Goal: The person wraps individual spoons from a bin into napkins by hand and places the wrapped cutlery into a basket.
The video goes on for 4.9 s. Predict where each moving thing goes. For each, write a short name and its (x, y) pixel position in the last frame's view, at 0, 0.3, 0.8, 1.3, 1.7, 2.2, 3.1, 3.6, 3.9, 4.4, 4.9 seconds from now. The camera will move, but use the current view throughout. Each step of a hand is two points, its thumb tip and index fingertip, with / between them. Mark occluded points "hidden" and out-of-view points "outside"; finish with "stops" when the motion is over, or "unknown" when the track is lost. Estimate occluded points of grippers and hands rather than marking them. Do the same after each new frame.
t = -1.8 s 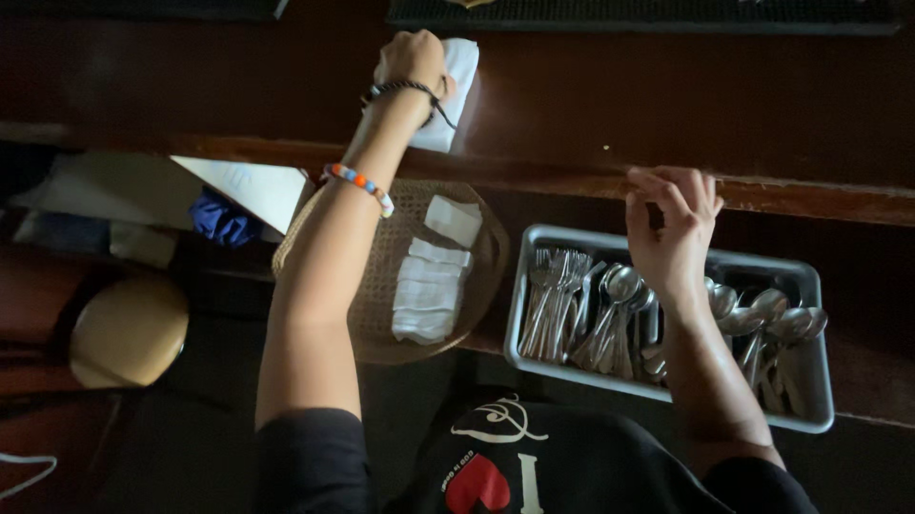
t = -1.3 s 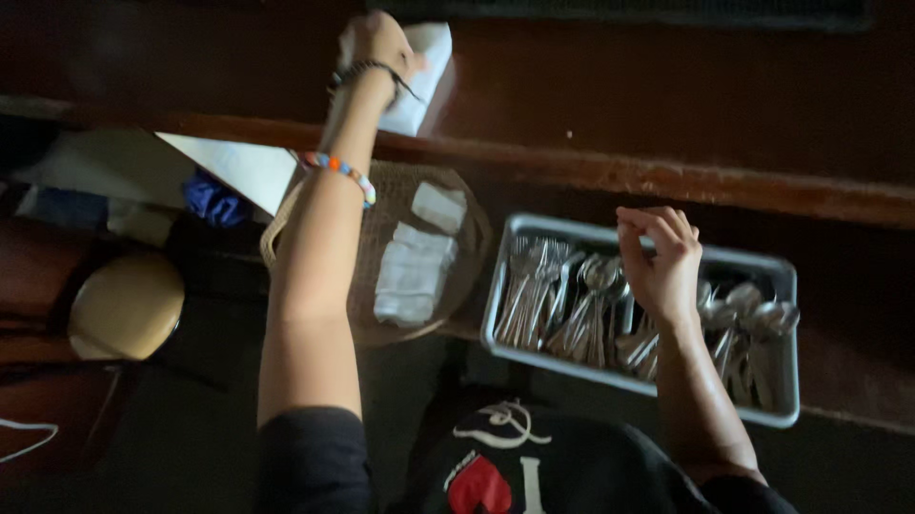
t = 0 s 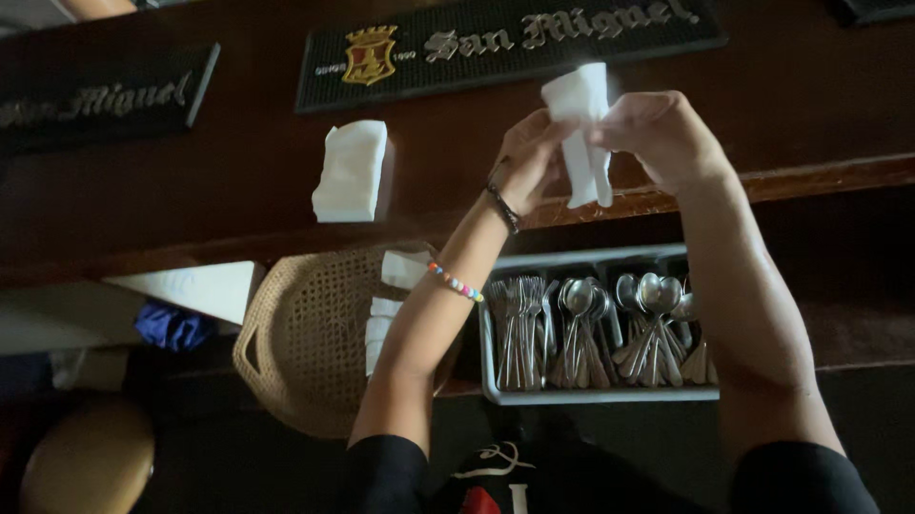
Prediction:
white paper napkin: (592, 131) (612, 120) (597, 129) (590, 122) (620, 143) (627, 132) (626, 155) (627, 152) (635, 155) (616, 182) (627, 135)
white paper napkin: hidden hidden hidden hidden (535, 138) (479, 168) stops
left hand: (572, 123)/(578, 121) (571, 120)/(543, 84) (566, 90)/(571, 93) (548, 99)/(555, 96) (506, 100)/(506, 103) (599, 114)/(587, 110) (593, 148)/(590, 134) (576, 219)/(575, 213) (582, 220)/(595, 218) (587, 217)/(598, 219) (602, 154)/(597, 151)
right hand: (594, 132)/(600, 135) (623, 113)/(618, 102) (596, 115)/(595, 115) (615, 98)/(605, 95) (641, 110)/(645, 96) (630, 95)/(644, 57) (649, 103)/(650, 93) (593, 203)/(604, 188) (609, 203)/(619, 193) (617, 222)/(619, 217) (692, 130)/(702, 113)

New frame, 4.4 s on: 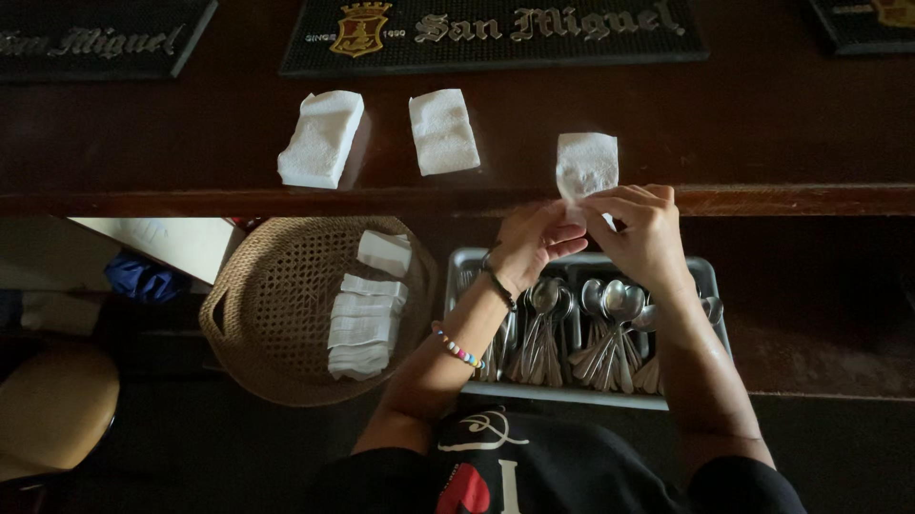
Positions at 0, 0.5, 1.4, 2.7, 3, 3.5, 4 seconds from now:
white paper napkin: (586, 168) (596, 126) (590, 136) stops
white paper napkin: (443, 131) (443, 131) (443, 131) (440, 131) (419, 132) (412, 135) (413, 139)
left hand: (559, 204)/(570, 209) (579, 141)/(574, 138) (511, 131)/(498, 126) (423, 181)/(424, 170) (420, 163)/(419, 162) (414, 174)/(413, 165) (408, 177)/(408, 171)
right hand: (583, 209)/(585, 204) (666, 126)/(676, 109) (605, 181)/(617, 158) (669, 290)/(668, 276) (682, 313)/(682, 304) (670, 312)/(670, 299) (662, 313)/(662, 300)

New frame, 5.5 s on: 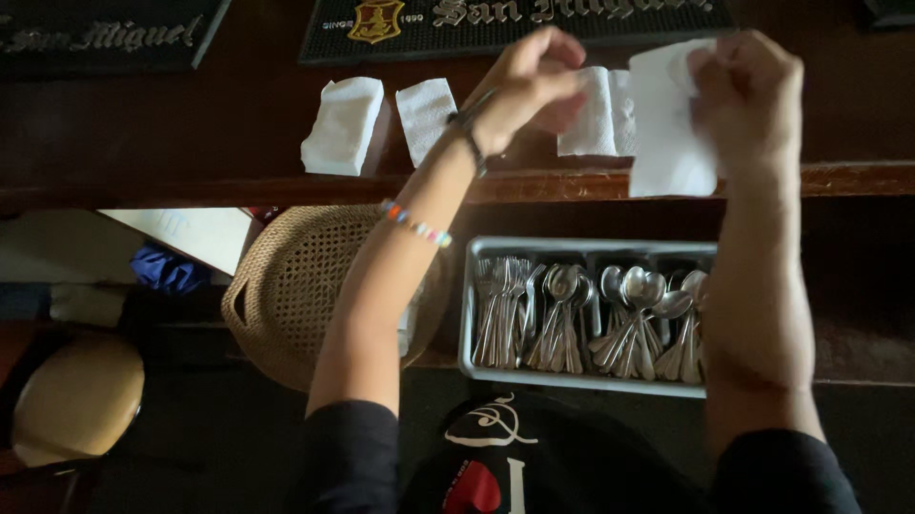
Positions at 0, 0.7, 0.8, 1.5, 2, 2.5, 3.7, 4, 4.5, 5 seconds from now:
white paper napkin: (672, 120) (671, 86) (655, 91) (706, 64) (586, 57) (624, 115) (636, 131) stops
white paper napkin: (426, 117) (426, 117) (426, 117) (426, 117) (426, 117) (426, 117) (426, 117) (426, 117) (442, 136) (438, 132)
left hand: (591, 77)/(583, 59) (621, 70)/(619, 71) (623, 71)/(610, 88) (579, 142)/(572, 131) (604, 223)/(595, 172) (589, 223)/(589, 181) (534, 185)/(538, 146) (438, 205)/(423, 184) (422, 213)/(412, 199) (425, 211)/(417, 199)
right hand: (703, 67)/(695, 90) (747, 31)/(736, 46) (734, 41)/(722, 51) (756, 50)/(746, 47) (621, 14)/(625, 5) (658, 99)/(662, 101) (661, 70)/(674, 58) (440, 186)/(440, 149) (448, 169)/(450, 165) (453, 152)/(454, 156)

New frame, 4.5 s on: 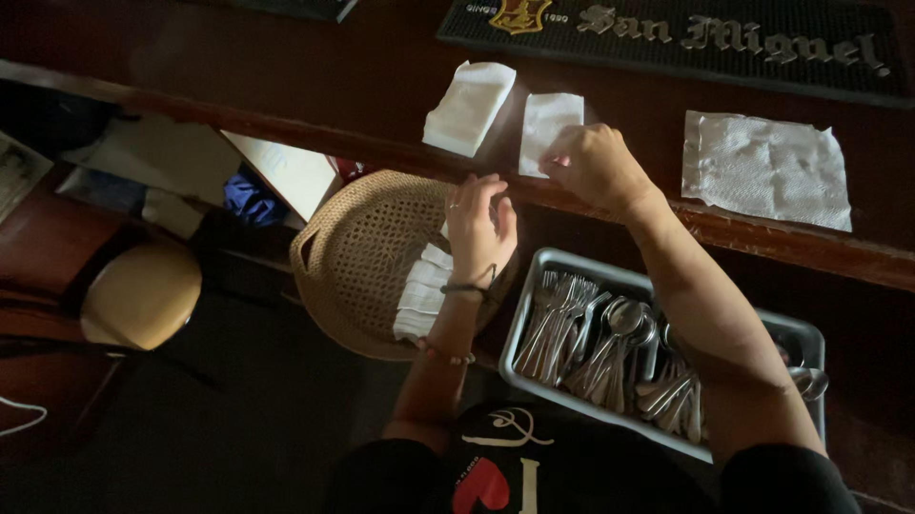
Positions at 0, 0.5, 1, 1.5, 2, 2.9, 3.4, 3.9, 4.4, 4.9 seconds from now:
white paper napkin: (550, 128) (547, 124) (536, 134) (553, 124) (615, 177) (678, 198) (807, 145) (768, 186) (782, 167) (790, 171)
white paper napkin: hidden hidden hidden (550, 159) (532, 120) stops
left hand: (506, 201)/(501, 184) (509, 200)/(505, 186) (518, 186)/(512, 160) (554, 183)/(545, 166) (581, 168)/(619, 179) (658, 219)/(680, 194) (773, 121)/(766, 65) (707, 175)/(705, 117) (713, 191)/(683, 149) (732, 221)/(732, 210)
right hand: (543, 164)/(545, 161) (552, 149)/(552, 153) (544, 158)/(550, 131) (587, 112)/(582, 102) (648, 214)/(644, 217) (684, 224)/(680, 218) outside (848, 195)/(894, 169) (868, 178)/outside (868, 182)/outside

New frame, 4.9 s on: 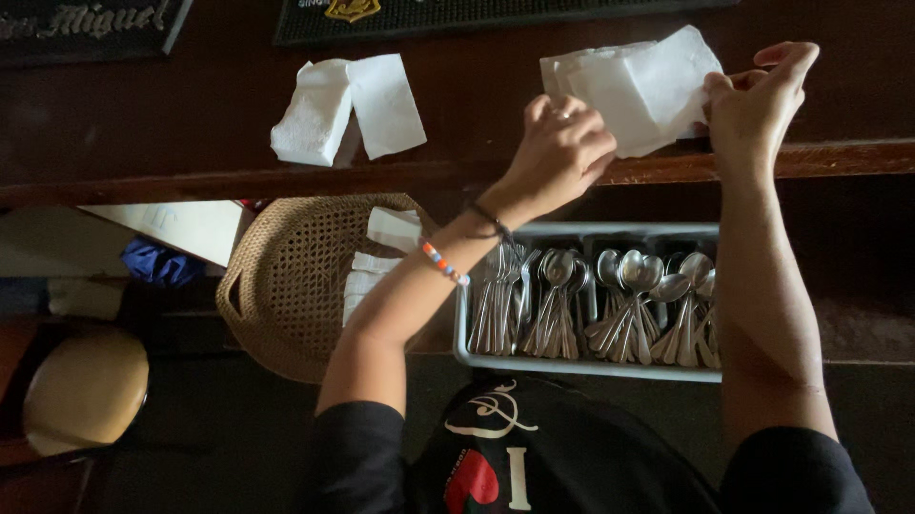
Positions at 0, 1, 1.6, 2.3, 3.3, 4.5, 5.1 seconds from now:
white paper napkin: (648, 96) (644, 121) stops
metal spoon and fork pair: hidden hidden hidden hidden hidden (543, 273) (569, 279)
left hand: (614, 157)/(611, 147) (613, 188)/(607, 146) (404, 364)/(402, 360) (452, 394)/(442, 394) (490, 299)/(481, 288) (534, 259)/(520, 253) (522, 238)/(532, 237)
right hand: (722, 85)/(762, 62) (762, 110)/(796, 80) (765, 415)/(792, 421) (539, 393)/(540, 392) (560, 300)/(564, 303) (550, 294)/(546, 282) (587, 292)/(572, 272)

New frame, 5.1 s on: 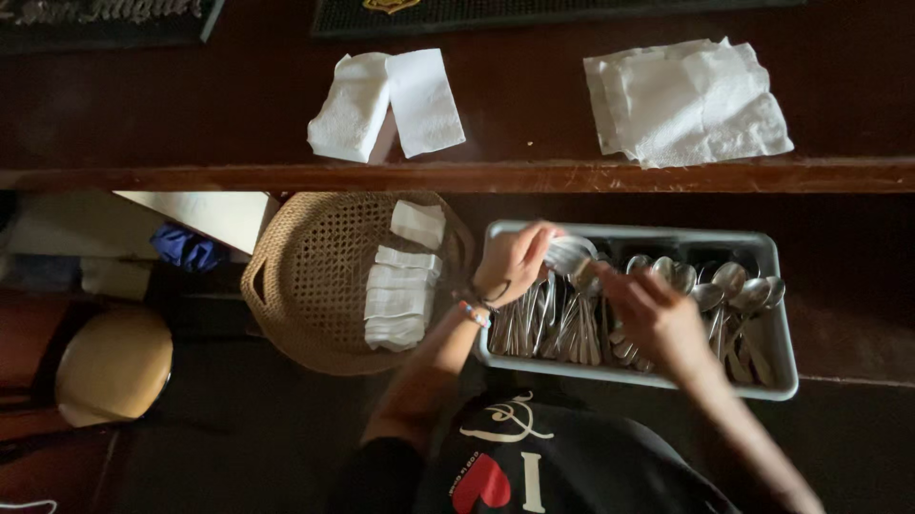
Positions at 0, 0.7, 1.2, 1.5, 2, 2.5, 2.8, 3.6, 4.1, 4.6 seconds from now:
white paper napkin: (696, 104) (696, 104) (696, 104) (678, 82) (663, 81) (661, 75) (700, 120) (670, 300) (674, 328) (731, 347)
metal spoon and fork pair: (600, 277) (800, 85) (765, 57) (746, 53) (741, 62) (734, 100) (702, 175) (623, 330) (636, 349) (684, 368)
left hand: (551, 233)/(561, 232) (631, 58)/(613, 37) (616, 62)/(577, 26) (601, 58)/(585, 42) (633, 37)/(612, 40) (634, 62)/(620, 53) (667, 111)/(649, 100) (631, 288)/(632, 266) (645, 295)/(651, 289) (692, 320)/(712, 318)
right hand: (619, 291)/(605, 270) (772, 89)/(751, 85) (748, 59)/(694, 67) (714, 63)/(677, 72) (711, 70)/(678, 74) (715, 84)/(696, 78) (703, 181)/(707, 176) (623, 330)/(628, 331) (630, 356)/(636, 356) (668, 381)/(675, 375)

